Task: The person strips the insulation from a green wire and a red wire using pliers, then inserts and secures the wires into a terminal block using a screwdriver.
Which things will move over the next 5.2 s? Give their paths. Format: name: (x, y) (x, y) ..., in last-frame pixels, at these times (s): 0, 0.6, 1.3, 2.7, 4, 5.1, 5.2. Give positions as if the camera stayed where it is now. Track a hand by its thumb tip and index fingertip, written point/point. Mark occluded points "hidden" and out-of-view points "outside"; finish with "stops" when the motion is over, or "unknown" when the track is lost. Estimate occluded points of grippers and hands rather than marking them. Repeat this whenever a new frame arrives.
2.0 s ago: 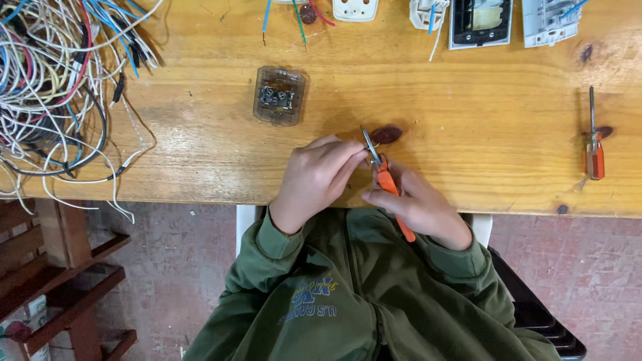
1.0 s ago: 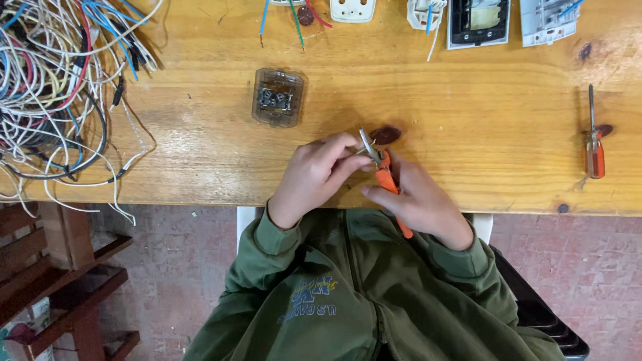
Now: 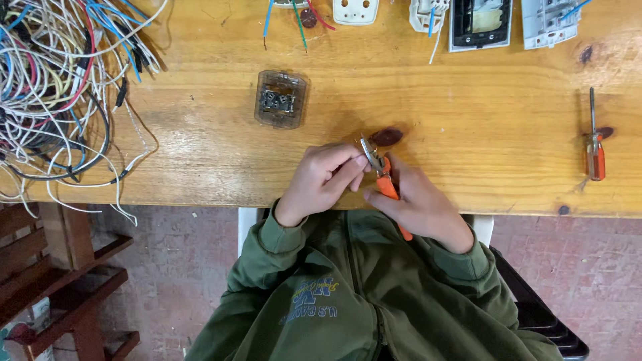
orange-handled cutting pliers: (384, 178) (382, 180) (385, 187) (462, 112) stops
short green wire: (368, 154) (366, 161) (363, 168) (374, 167) (385, 182) stops
left hand: (365, 154)/(361, 180) (357, 157)/(357, 182) (358, 167)/(362, 188) (367, 172)/(371, 186) (376, 180)/(386, 200) (376, 185)/(381, 201) (381, 189)/(382, 204)
right hand: (367, 193)/(381, 185) (368, 191)/(382, 183) (373, 201)/(381, 195) (391, 161)/(410, 124) (404, 174)/(395, 174) (385, 179)/(384, 176) (385, 183)/(383, 182)

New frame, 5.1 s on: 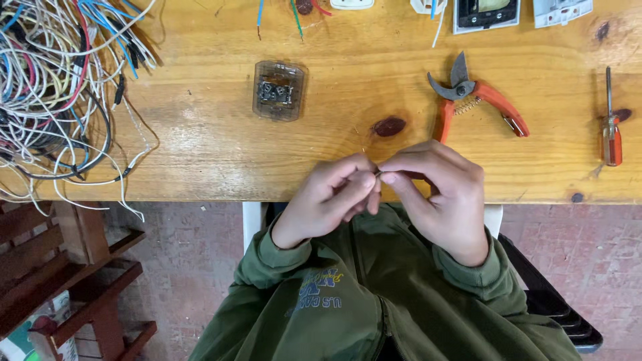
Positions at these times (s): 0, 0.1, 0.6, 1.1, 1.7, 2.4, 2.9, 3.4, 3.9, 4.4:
short green wire: (377, 173) (378, 177) (390, 202) (381, 179) (300, 109) hidden hidden hidden hidden hidden
left hand: (374, 176)/(379, 193) (378, 181)/(380, 196) (385, 198)/(390, 218) (372, 184)/(389, 184) (292, 120)/(312, 123) outside/(233, 0) (240, 45)/(254, 42) (294, 135)/(303, 133) (302, 144)/(309, 140) (289, 140)/(297, 136)
right hand: (383, 170)/(381, 167) (383, 174)/(380, 173) (408, 197)/(399, 194) (500, 150)/(495, 145) outside outside outside (388, 160)/(397, 129) (355, 160)/(372, 127) (347, 196)/(351, 169)

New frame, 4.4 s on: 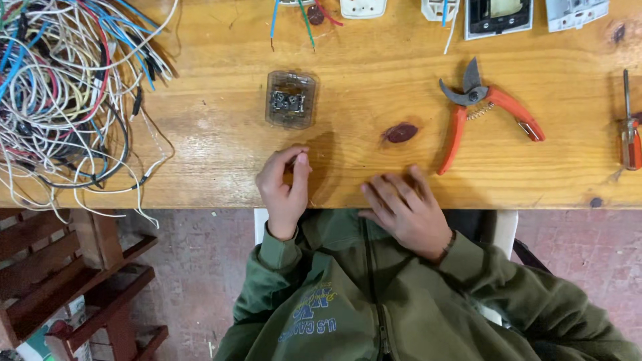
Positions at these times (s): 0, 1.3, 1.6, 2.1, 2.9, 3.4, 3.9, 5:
short green wire: hidden hidden hidden (364, 160) (384, 189) (376, 185) (380, 185) (397, 189)
left hand: (301, 153)/(309, 149) (288, 67)/(298, 65) (310, 94)/(318, 90) (366, 168)/(364, 161) (379, 193)/(381, 186) (376, 190)/(381, 185) (377, 192)/(381, 186) (396, 192)/(400, 186)
right hand: (359, 207)/(362, 181) outside (334, 45)/(333, 20) (371, 161)/(367, 156) (398, 184)/(390, 176) (389, 177)/(389, 181) (388, 182)/(389, 181) (408, 183)/(404, 181)

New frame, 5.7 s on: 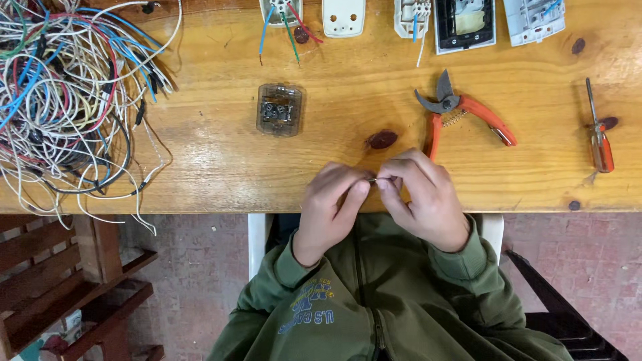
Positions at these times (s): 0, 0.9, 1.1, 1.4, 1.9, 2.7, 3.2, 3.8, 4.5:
left hand: (366, 179)/(375, 174) (369, 183)/(374, 180) (368, 185)/(373, 188) (370, 188)/(372, 197) (369, 179)/(374, 176) (367, 174)/(367, 177) (364, 171)/(368, 169) (364, 172)/(367, 176) (367, 174)/(371, 171)

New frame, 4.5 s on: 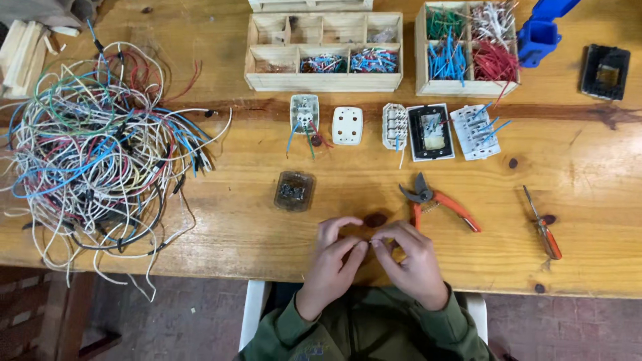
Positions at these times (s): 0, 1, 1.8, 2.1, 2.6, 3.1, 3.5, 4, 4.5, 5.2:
short green wire: (368, 241) (360, 222) (373, 238) (370, 240) (362, 250) (362, 261) (363, 255) (367, 249) stops
translucent brown socket with terminal block: (295, 192) (294, 191) (338, 215) (339, 221) (341, 233) (343, 241) (345, 237) (343, 228) stops
left hand: (366, 244)/(368, 243) (297, 206)/(288, 167) (343, 230)/(334, 210) (346, 236)/(333, 216) (345, 243)/(333, 233) (347, 249)/(335, 247) (350, 245)/(337, 241) (347, 238)/(337, 231) stops
right hand: (377, 238)/(375, 242) (361, 228)/(362, 214) (373, 240)/(376, 236) (369, 239)/(372, 238) (364, 248)/(369, 246) (367, 273)/(369, 260) (366, 258)/(372, 255) (370, 249)/(374, 251) stops

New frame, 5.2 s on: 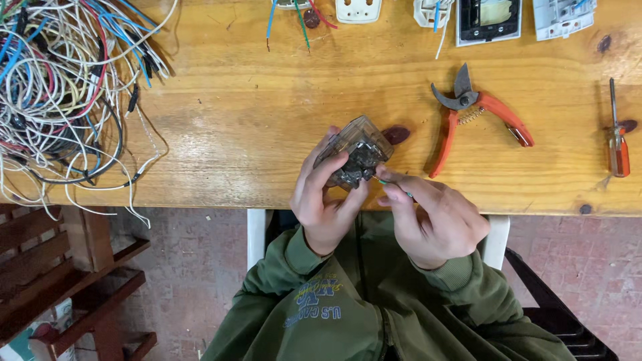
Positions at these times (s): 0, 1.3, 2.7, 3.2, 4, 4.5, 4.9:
short green wire: (389, 183) (377, 177) (385, 150) (390, 153) (353, 120) (346, 114) (347, 115)
translucent brown socket with terminal block: (357, 154) (357, 154) (360, 137) (368, 157) (354, 140) (351, 134) (350, 135)
orange-handled screwdriver: (618, 137) (618, 137) (618, 137) (618, 137) (625, 126) (392, 175) (390, 167)
left hand: (361, 168)/(345, 156) (365, 171)/(349, 157) (370, 164)/(348, 136) (368, 195)/(361, 120) (373, 157)/(343, 127) (366, 150)/(336, 124) (367, 152)/(337, 124)
right hand: (387, 180)/(394, 182) (383, 177)/(389, 178) (374, 152)/(382, 145) (384, 159)/(392, 158) (614, 140)/(618, 142) (389, 185)/(402, 172) (388, 175)/(397, 162)

